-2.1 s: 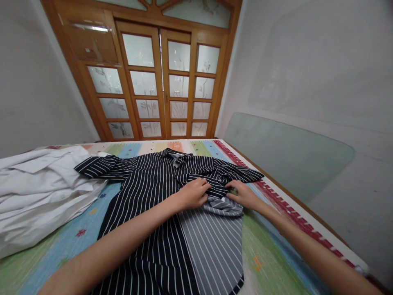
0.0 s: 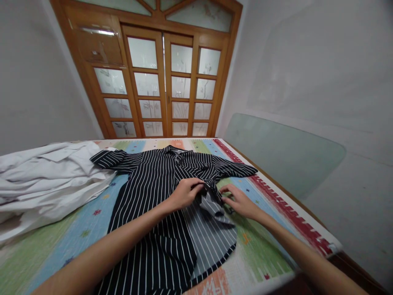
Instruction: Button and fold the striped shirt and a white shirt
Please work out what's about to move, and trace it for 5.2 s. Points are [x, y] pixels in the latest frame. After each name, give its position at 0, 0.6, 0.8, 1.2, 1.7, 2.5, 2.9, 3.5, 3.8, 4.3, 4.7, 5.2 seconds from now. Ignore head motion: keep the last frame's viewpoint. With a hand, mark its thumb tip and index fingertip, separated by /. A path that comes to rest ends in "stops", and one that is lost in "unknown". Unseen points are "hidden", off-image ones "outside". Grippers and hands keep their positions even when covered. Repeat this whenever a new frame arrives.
black shirt with white stripes: [174, 197] [174, 199] [172, 200] [169, 202] [174, 199] [172, 198] [166, 190] [167, 182] [170, 175] stops
left hand: [200, 186]/[207, 186] [193, 178]/[198, 179] [189, 176]/[195, 177] [169, 172]/[172, 181] [188, 225]/[189, 233] [177, 207]/[175, 190] [172, 231]/[176, 198] [171, 230]/[175, 200] [169, 198]/[172, 190] [175, 158]/[175, 157] [177, 155]/[175, 150] [173, 155]/[169, 152]
right hand: [223, 200]/[219, 196] [208, 206]/[207, 197] [211, 201]/[208, 194] [220, 193]/[219, 191] [269, 213]/[256, 213] [203, 176]/[202, 175] [182, 163]/[182, 159] [180, 158]/[183, 154] [180, 158]/[183, 154] [180, 162]/[183, 157] [180, 164]/[183, 159] [177, 164]/[180, 159]

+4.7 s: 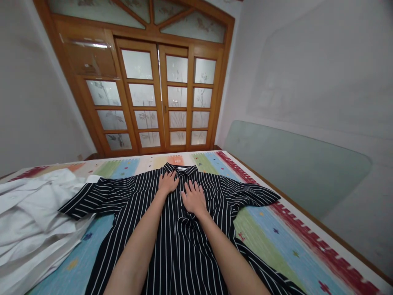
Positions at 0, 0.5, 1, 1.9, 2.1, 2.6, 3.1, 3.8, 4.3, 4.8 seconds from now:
black shirt with white stripes: [174, 225] [174, 225] [174, 225] [153, 237] [156, 233] [160, 229] stops
left hand: [178, 177]/[175, 170] [172, 178]/[167, 173] [162, 183]/[158, 176] [164, 187]/[168, 186] [166, 188]/[169, 187] [161, 183]/[166, 171] [166, 184]/[169, 180] [163, 182]/[166, 180] [161, 179]/[165, 177] [162, 178]/[164, 177]
right hand: [182, 191]/[185, 183] [178, 191]/[181, 183] [169, 193]/[173, 183] [171, 178]/[170, 173] [173, 178]/[172, 175] [173, 177]/[168, 176] [169, 179]/[169, 176] [169, 178]/[166, 175] [172, 175]/[170, 174] [172, 173]/[170, 172]

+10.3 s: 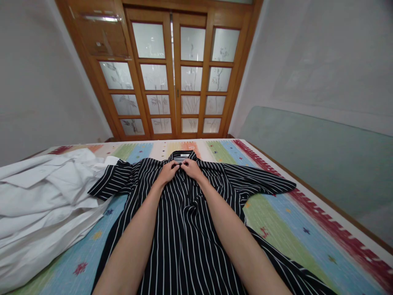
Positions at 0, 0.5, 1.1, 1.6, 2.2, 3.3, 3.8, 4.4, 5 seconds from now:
left hand: [178, 166]/[180, 166] [179, 167]/[181, 166] [169, 161]/[171, 158] [180, 166]/[180, 163] [181, 170]/[177, 155] [178, 169]/[179, 167] [175, 168]/[175, 171] [181, 179]/[179, 175] [185, 183]/[184, 178]
right hand: [182, 166]/[181, 167] [182, 165]/[180, 166] [190, 159]/[189, 159] [190, 164]/[192, 157] [190, 161]/[197, 152] [193, 162]/[197, 157] [192, 169]/[189, 163] [186, 174]/[185, 168] [186, 176]/[184, 176]

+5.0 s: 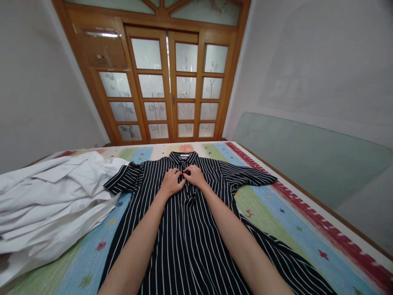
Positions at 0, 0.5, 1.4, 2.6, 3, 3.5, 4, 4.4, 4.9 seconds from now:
right hand: [185, 174]/[183, 174] [184, 173]/[185, 172] [187, 169]/[185, 171] [190, 166]/[192, 161] [193, 165]/[195, 163] [195, 159]/[196, 161] [194, 163]/[195, 164] [194, 163]/[196, 164] [194, 163]/[198, 160]

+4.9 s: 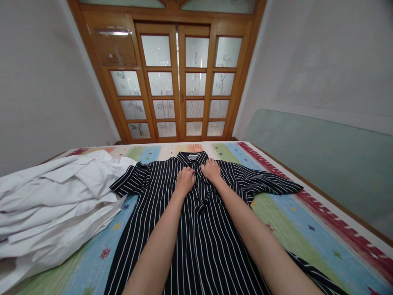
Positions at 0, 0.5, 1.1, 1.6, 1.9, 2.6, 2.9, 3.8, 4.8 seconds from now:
right hand: [204, 164]/[207, 162] [207, 166]/[211, 167] [206, 165]/[218, 161] [210, 163]/[216, 161] [201, 167]/[198, 169] [195, 171]/[194, 174] stops

